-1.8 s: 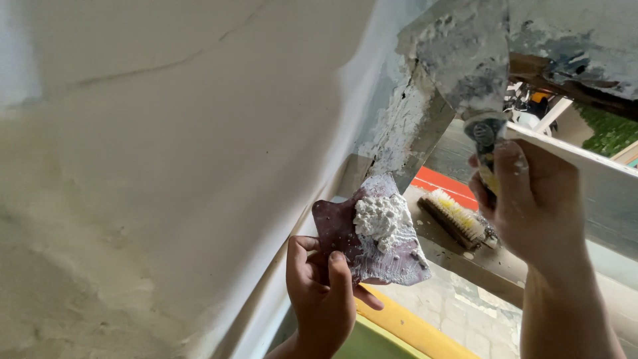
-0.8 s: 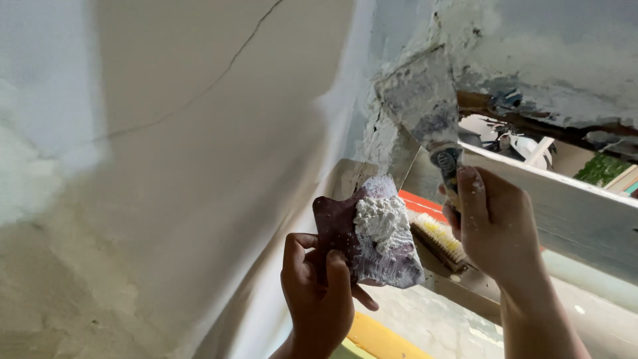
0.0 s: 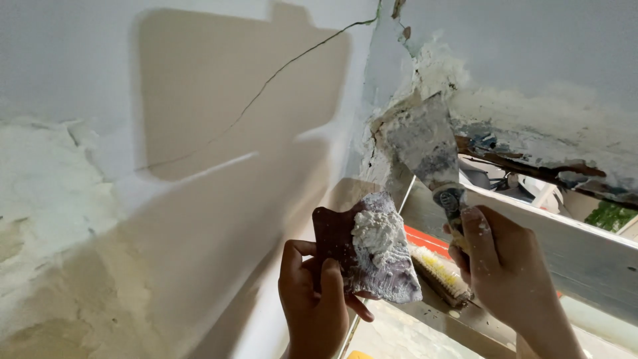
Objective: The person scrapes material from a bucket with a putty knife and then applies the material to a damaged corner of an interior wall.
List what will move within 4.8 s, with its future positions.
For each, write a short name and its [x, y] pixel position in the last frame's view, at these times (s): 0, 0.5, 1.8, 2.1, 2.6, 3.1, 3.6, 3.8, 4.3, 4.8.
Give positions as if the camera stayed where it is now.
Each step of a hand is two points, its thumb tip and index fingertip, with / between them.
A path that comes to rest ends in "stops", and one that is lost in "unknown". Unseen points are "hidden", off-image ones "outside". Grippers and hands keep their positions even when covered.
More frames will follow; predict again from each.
metal putty knife with black and yellow handle: [437, 170] [437, 166] [439, 317] [454, 344] [438, 358] [434, 355] [437, 356] [435, 350] [433, 280] [411, 191]
flat maroon plastic scraper: [365, 248] [365, 260] [362, 276] [356, 276] [371, 282] [363, 284] [363, 285] [360, 285] [357, 282] [351, 280]
left hand: [334, 261]/[329, 252] [331, 273]/[327, 261] [339, 289]/[336, 286] [334, 291]/[330, 286] [351, 292]/[349, 294] [339, 291]/[338, 289] [338, 291]/[336, 290] [335, 291]/[335, 288] [326, 286]/[326, 281] [320, 288]/[321, 283]
right hand: [469, 211]/[464, 249] [469, 211]/[462, 239] outside/[484, 325] outside outside outside/[478, 358] outside/[481, 357] outside/[477, 349] [463, 304]/[458, 292] [444, 216]/[431, 234]

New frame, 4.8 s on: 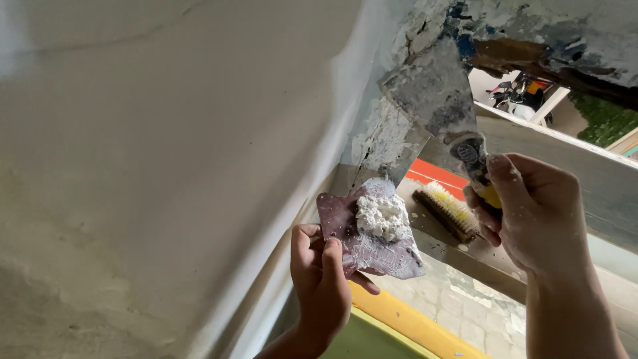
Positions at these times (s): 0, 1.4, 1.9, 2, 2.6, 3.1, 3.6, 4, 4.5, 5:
metal putty knife with black and yellow handle: [454, 125] [455, 135] [479, 185] [467, 226] [438, 287] [432, 279] [449, 259] [468, 206] [475, 98] [473, 72]
flat maroon plastic scraper: [370, 230] [362, 234] [365, 231] [366, 229] [375, 229] [370, 235] [377, 238] [377, 239] [371, 241] [375, 244]
left hand: [333, 239]/[334, 232] [325, 252]/[325, 246] [331, 250]/[332, 244] [332, 248]/[334, 241] [353, 255]/[352, 251] [348, 258]/[347, 250] [343, 257]/[342, 249] [337, 257]/[337, 247] [331, 259]/[329, 250] [332, 262]/[332, 251]
right hand: [495, 159]/[472, 180] [478, 177]/[460, 191] [505, 227]/[490, 227] [502, 263]/[501, 257] [479, 330]/[494, 306] [464, 310]/[484, 289] [492, 288]/[505, 261] [520, 242]/[517, 210] [527, 150]/[492, 170] [514, 131]/[487, 150]

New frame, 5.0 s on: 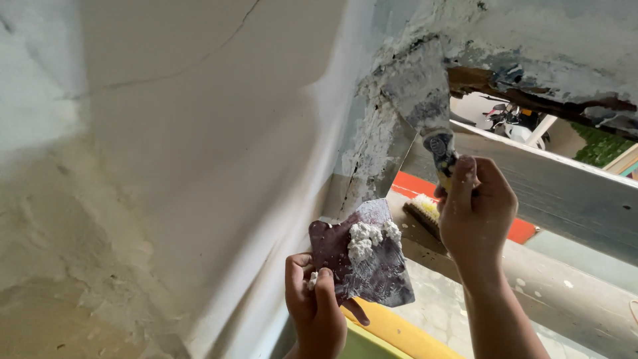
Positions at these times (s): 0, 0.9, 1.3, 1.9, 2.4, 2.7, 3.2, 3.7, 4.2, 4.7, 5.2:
metal putty knife with black and yellow handle: [429, 115] [437, 113] [433, 116] [440, 153] [453, 150] [439, 125] [442, 142] [445, 165] [449, 142] [456, 151] [446, 281]
flat maroon plastic scraper: [362, 254] [369, 253] [370, 248] [377, 240] [382, 238] [379, 237] [376, 231] [375, 234] [374, 238] [377, 236] [374, 247]
left hand: [327, 270]/[327, 261] [336, 264]/[335, 256] [342, 262]/[336, 251] [346, 256]/[340, 246] [346, 255]/[340, 242] [346, 257]/[337, 245] [344, 258]/[336, 246] [343, 254]/[340, 249] [346, 256]/[342, 243] [351, 256]/[347, 241] [360, 267]/[359, 247]
right hand: [462, 159]/[446, 173] [472, 165]/[456, 181] [468, 167]/[455, 182] [473, 197]/[463, 206] [491, 196]/[478, 203] [471, 173]/[464, 180] [478, 190]/[466, 199] [482, 209]/[471, 221] [484, 191]/[477, 201] [493, 199]/[489, 204] [494, 315]/[463, 321]

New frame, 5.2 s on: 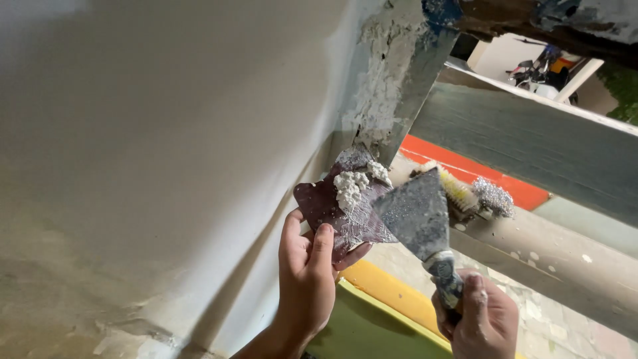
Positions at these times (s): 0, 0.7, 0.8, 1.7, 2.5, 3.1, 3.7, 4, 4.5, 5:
metal putty knife with black and yellow handle: [429, 239] [471, 292] [488, 291] [469, 277] [457, 268] [440, 275] [426, 252] [410, 243] [394, 224] [396, 152]
flat maroon plastic scraper: [344, 202] [381, 216] [378, 216] [370, 210] [358, 228] [380, 252] [364, 239] [337, 227] [308, 209] [309, 197]
left hand: [326, 225]/[329, 203] [353, 236]/[351, 216] [353, 238]/[350, 217] [346, 230]/[346, 211] [327, 233]/[329, 211] [356, 247]/[353, 227] [330, 232]/[341, 214] [299, 227]/[317, 206] [269, 217]/[282, 188] [262, 212]/[268, 181]
right hand: [477, 275]/[445, 280] [524, 323]/[497, 331] [539, 330]/[512, 332] [534, 317]/[507, 313] [514, 284]/[500, 271] [492, 284]/[476, 272] [475, 290]/[470, 265] [446, 279]/[453, 249] [424, 258]/[434, 230] [421, 189]/[417, 178]

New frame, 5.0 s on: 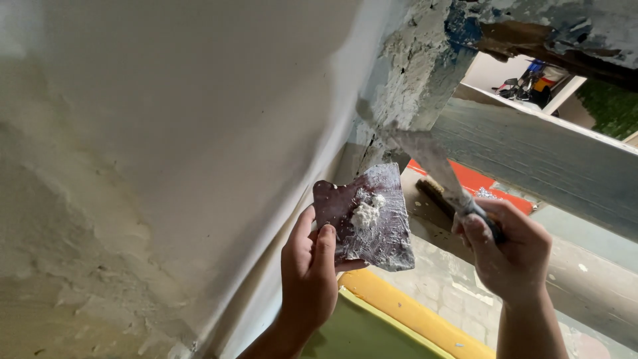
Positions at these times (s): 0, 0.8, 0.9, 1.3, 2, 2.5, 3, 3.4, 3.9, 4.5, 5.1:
metal putty knife with black and yellow handle: [447, 182] [442, 108] [435, 100] [466, 114] [444, 103] [442, 103] [457, 91] [455, 102] [455, 110] [464, 72] [442, 83]
flat maroon plastic scraper: [368, 217] [364, 226] [363, 223] [361, 224] [363, 226] [365, 221] [369, 213] [383, 205] [376, 193] [375, 194] [369, 197]
left hand: [328, 229]/[327, 201] [325, 232]/[324, 209] [323, 231]/[329, 204] [322, 231]/[325, 206] [324, 234]/[323, 211] [330, 226]/[332, 202] [331, 217]/[325, 192] [339, 192]/[334, 167] [327, 186]/[338, 160] [325, 189]/[331, 162] [324, 195]/[328, 169]
right hand: [471, 217]/[464, 206] [467, 157]/[450, 158] [456, 147]/[442, 153] [485, 164]/[463, 173] [458, 152]/[442, 160] [456, 156]/[438, 164] [476, 145]/[454, 148] [477, 152]/[454, 160] [482, 154]/[460, 157] [488, 127]/[464, 134] [463, 135]/[451, 134]

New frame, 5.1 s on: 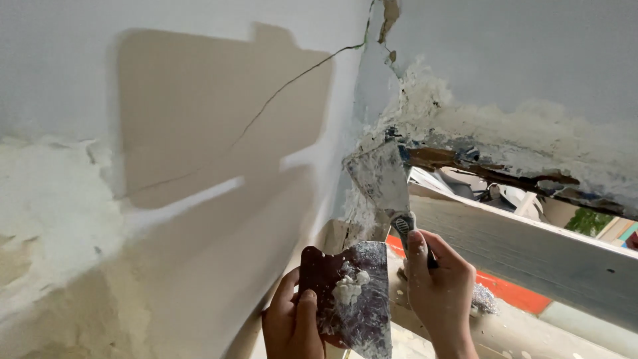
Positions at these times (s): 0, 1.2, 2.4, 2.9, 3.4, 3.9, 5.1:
metal putty knife with black and yellow handle: [393, 201] [449, 297] outside outside outside outside [373, 325]
flat maroon plastic scraper: [347, 293] [357, 319] [377, 349] [366, 322] [367, 325] [366, 344] [320, 344]
left hand: [308, 293]/[312, 270] [322, 321]/[323, 301] [348, 331]/[352, 314] [339, 328]/[340, 316] [350, 343]/[347, 327] outside/[345, 339] [293, 358]/[296, 338]
right hand: [412, 240]/[407, 238] [480, 329]/[453, 337] outside outside outside outside outside/[388, 342]

